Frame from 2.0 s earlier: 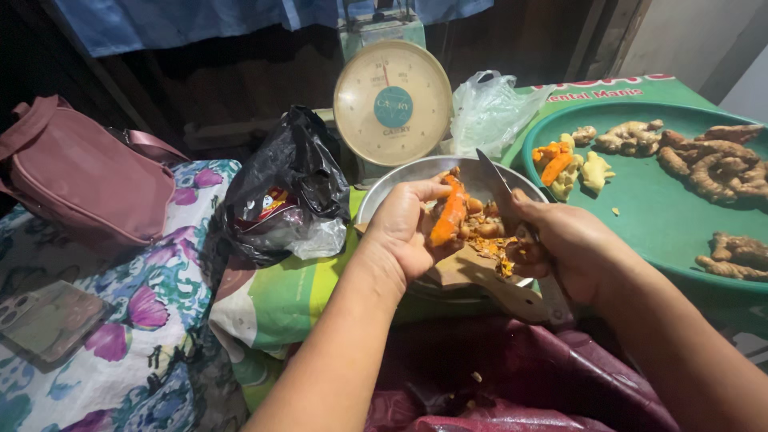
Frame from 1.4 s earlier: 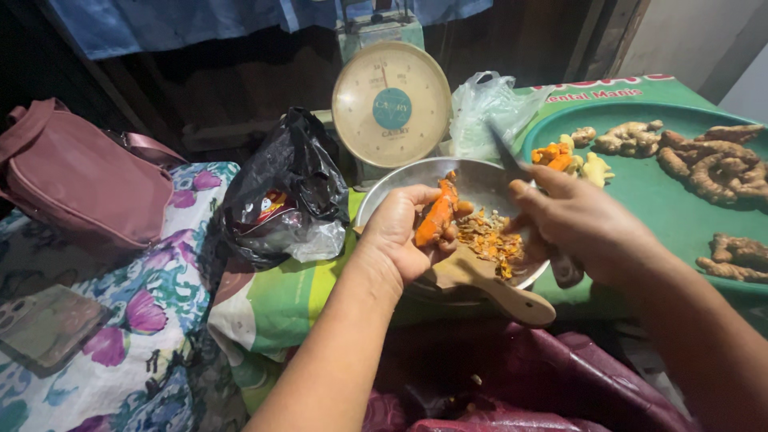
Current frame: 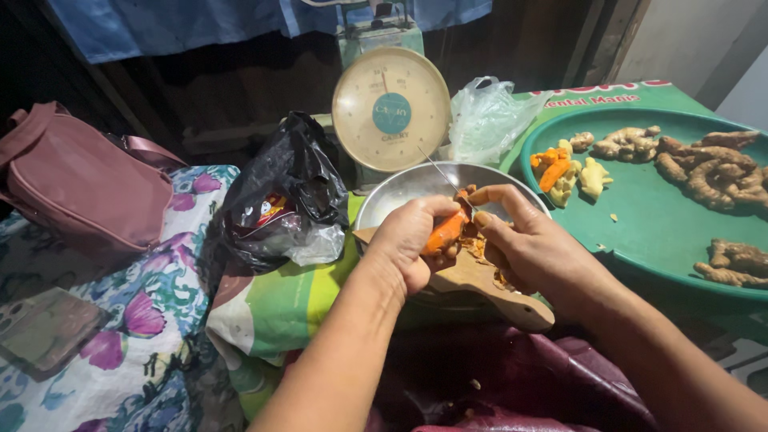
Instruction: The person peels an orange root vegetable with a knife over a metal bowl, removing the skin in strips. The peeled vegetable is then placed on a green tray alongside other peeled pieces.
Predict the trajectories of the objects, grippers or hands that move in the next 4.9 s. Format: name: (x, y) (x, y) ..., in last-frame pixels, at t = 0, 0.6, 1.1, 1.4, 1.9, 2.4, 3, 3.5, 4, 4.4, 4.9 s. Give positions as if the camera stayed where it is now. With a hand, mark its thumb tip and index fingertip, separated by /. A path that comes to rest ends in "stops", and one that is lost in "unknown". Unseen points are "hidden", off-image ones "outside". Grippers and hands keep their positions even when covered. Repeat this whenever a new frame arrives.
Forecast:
orange turmeric root: (448, 227) (446, 228) (443, 227) (440, 219) (439, 207) (442, 201) (450, 210) (461, 218) (446, 216) (447, 219) (448, 223)
kitchen knife: (475, 211) (479, 216) (481, 221) (515, 216) (489, 233) (464, 231) (468, 225) (476, 216) (466, 224) (467, 227) (487, 244)
left hand: (453, 203)/(458, 213) (452, 205)/(457, 216) (446, 205)/(454, 215) (437, 197)/(463, 203) (424, 191)/(430, 191) (426, 195)/(435, 196) (434, 198)/(447, 201) (445, 201)/(454, 199) (431, 192)/(438, 200) (434, 198)/(437, 202) (431, 205)/(442, 205)
right hand: (475, 217)/(469, 213) (473, 223)/(463, 200) (477, 221)/(462, 207) (512, 185)/(497, 207) (495, 231)/(475, 213) (465, 252)/(456, 201) (470, 240)/(465, 210) (477, 215)/(464, 215) (483, 241)/(465, 221) (474, 240)/(464, 223) (489, 220)/(466, 221)

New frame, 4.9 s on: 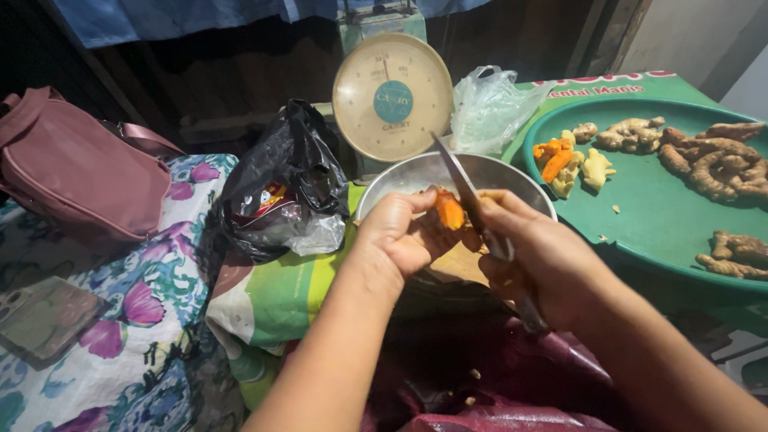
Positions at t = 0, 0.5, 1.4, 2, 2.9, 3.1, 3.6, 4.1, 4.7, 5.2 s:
orange turmeric root: (448, 210) (426, 211) (433, 212) (435, 216) (446, 221) (451, 227) (454, 227) (464, 232) (458, 225) (442, 218)
kitchen knife: (487, 230) (475, 225) (456, 228) (455, 230) (465, 222) (464, 219) (466, 217) (477, 213) (511, 226) (481, 218)
left hand: (431, 191)/(442, 191) (414, 189)/(431, 193) (422, 199)/(442, 196) (424, 199)/(447, 199) (432, 194)/(446, 195) (441, 197)/(458, 192) (447, 197)/(467, 191) (456, 198)/(472, 195) (443, 188)/(471, 187) (429, 191)/(444, 182)
right hand: (489, 206)/(466, 207) (486, 228)/(465, 207) (457, 240)/(447, 207) (462, 242)/(448, 223) (468, 235)/(449, 210) (466, 223)/(460, 224) (466, 220)/(458, 214) (480, 208)/(470, 212) (493, 189)/(477, 208) (491, 226)/(469, 198)

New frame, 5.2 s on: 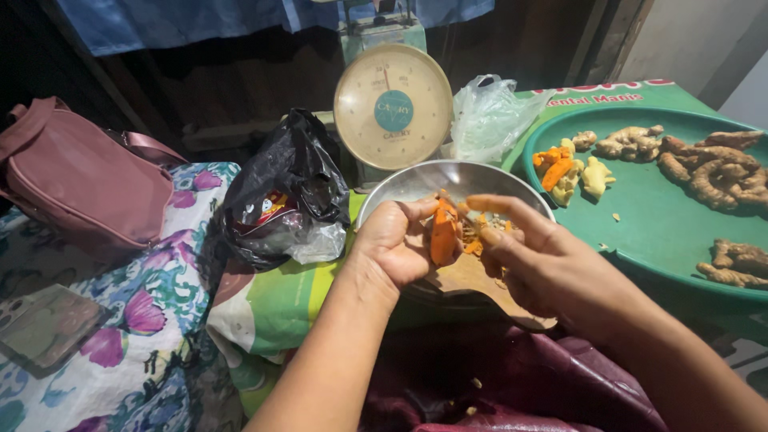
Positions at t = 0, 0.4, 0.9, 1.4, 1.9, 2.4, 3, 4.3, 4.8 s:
kitchen knife: (484, 230) (469, 238) (476, 239) (472, 236) (490, 253) (469, 233) (488, 221) (475, 221) (515, 233)
left hand: (432, 203)/(446, 194) (429, 209)/(442, 195) (433, 207)/(446, 192) (439, 207)/(447, 197) (434, 206)/(458, 204) (432, 205)/(451, 203) (444, 200)/(467, 198) (447, 206)/(465, 183) (441, 202)/(455, 191)
right hand: (493, 238)/(471, 211) (474, 246)/(462, 220) (489, 252)/(468, 226) (481, 248)/(464, 221) (489, 230)/(451, 205) (475, 250)/(461, 223) (500, 232)/(485, 211) (482, 241)/(468, 206) (510, 216)/(490, 217)

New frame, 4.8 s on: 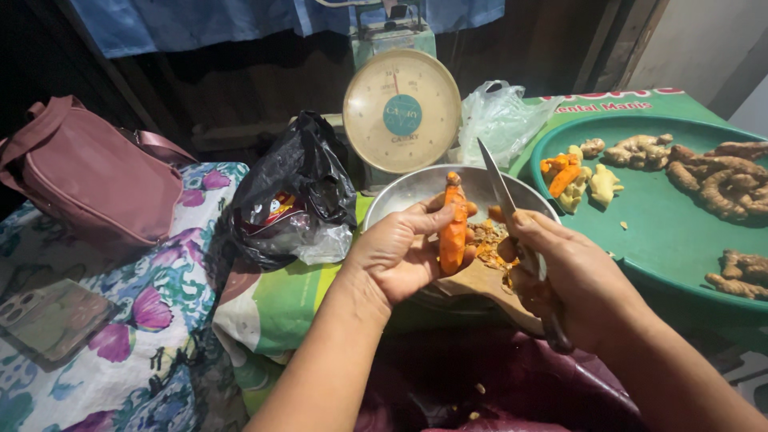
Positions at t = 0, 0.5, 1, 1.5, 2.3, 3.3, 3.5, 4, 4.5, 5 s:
orange turmeric root: (452, 226) (451, 232) (458, 243) (465, 240) (477, 224) (442, 218) (449, 218) (452, 230) (440, 225) (440, 231)
kitchen knife: (521, 238) (483, 227) (486, 230) (492, 218) (545, 229) (467, 236) (471, 232) (505, 249) (468, 241) (466, 246)
left hand: (447, 205)/(462, 194) (451, 209)/(466, 192) (461, 219)/(472, 207) (465, 217)/(473, 210) (461, 224)/(449, 206) (424, 181)/(435, 194) (433, 181)/(439, 189) (435, 203)/(446, 209) (423, 201)/(440, 205) (427, 202)/(440, 208)
right hand: (516, 220)/(496, 220) (488, 243)/(479, 206) (478, 235)/(477, 208) (493, 229)/(484, 213) (529, 219)/(515, 238) (475, 251)/(462, 208) (482, 246)/(463, 209) (514, 232)/(484, 216) (483, 259)/(465, 224) (480, 251)/(461, 226)

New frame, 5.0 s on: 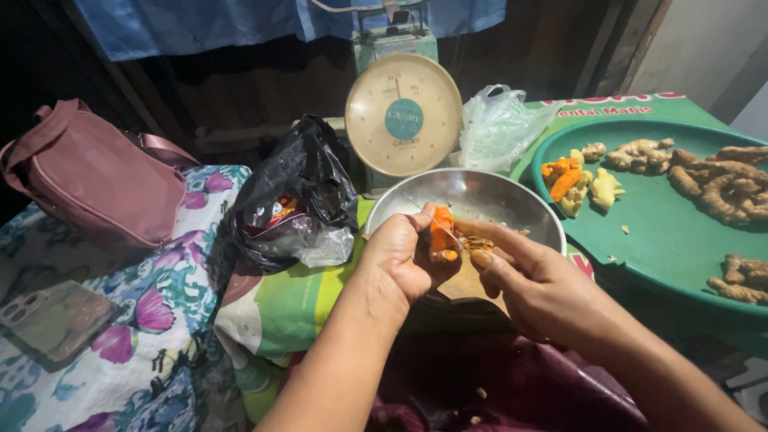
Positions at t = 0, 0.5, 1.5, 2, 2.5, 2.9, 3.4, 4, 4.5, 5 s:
orange turmeric root: (442, 234) (443, 233) (439, 214) (441, 205) (441, 211) (441, 220) (446, 212) (459, 228) (448, 210) (457, 208)
kitchen knife: (468, 250) (465, 240) (508, 252) (492, 253) (464, 250) (463, 253) (467, 240) (465, 235) (487, 243) (474, 246)
left hand: (429, 205)/(441, 211) (432, 207)/(446, 211) (425, 198)/(430, 195) (438, 203)/(432, 189) (437, 187)/(435, 204) (449, 197)/(435, 206) (450, 186)/(444, 202) (464, 194)/(465, 208) (440, 193)/(464, 203) (443, 198)/(458, 199)
right hand: (481, 254)/(463, 230) (485, 262)/(466, 230) (514, 235)/(489, 235) (499, 248)/(481, 257) (479, 263)/(462, 229) (475, 274)/(458, 223) (478, 252)/(454, 217) (477, 243)/(460, 232) (503, 250)/(472, 224) (493, 259)/(464, 233)

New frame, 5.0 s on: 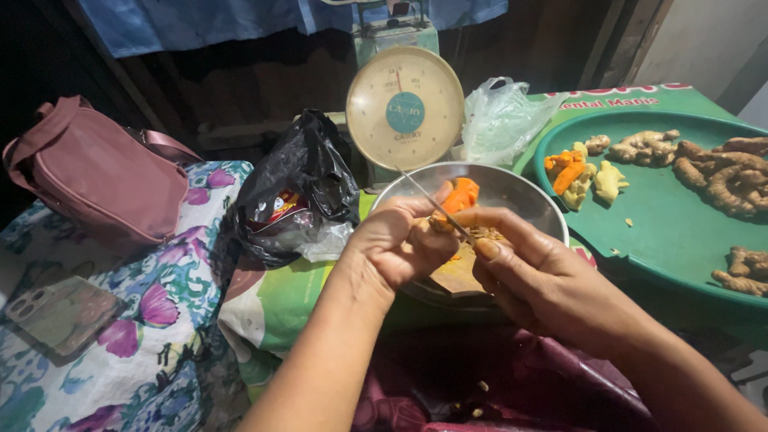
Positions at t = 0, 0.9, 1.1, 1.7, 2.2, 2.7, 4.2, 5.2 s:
orange turmeric root: (455, 202) (449, 199) (455, 201) (436, 193) (434, 184) (437, 189) (428, 209) (443, 214)
kitchen knife: (470, 239) (528, 238) (528, 234) (479, 238) (475, 233) (473, 232) (471, 233) (483, 214)
left hand: (441, 192)/(455, 192) (431, 186)/(455, 182) (439, 192)/(460, 182) (426, 182)/(435, 176) (424, 178)/(434, 169) (425, 181)/(437, 170) (427, 191)/(425, 187) (442, 190)/(450, 195)
right hand: (489, 252)/(461, 226) (528, 216)/(502, 235) (535, 213)/(521, 224) (489, 255)/(470, 225) (481, 253)/(469, 219) (485, 249)/(469, 222) (469, 250)/(470, 214) (491, 220)/(473, 216)

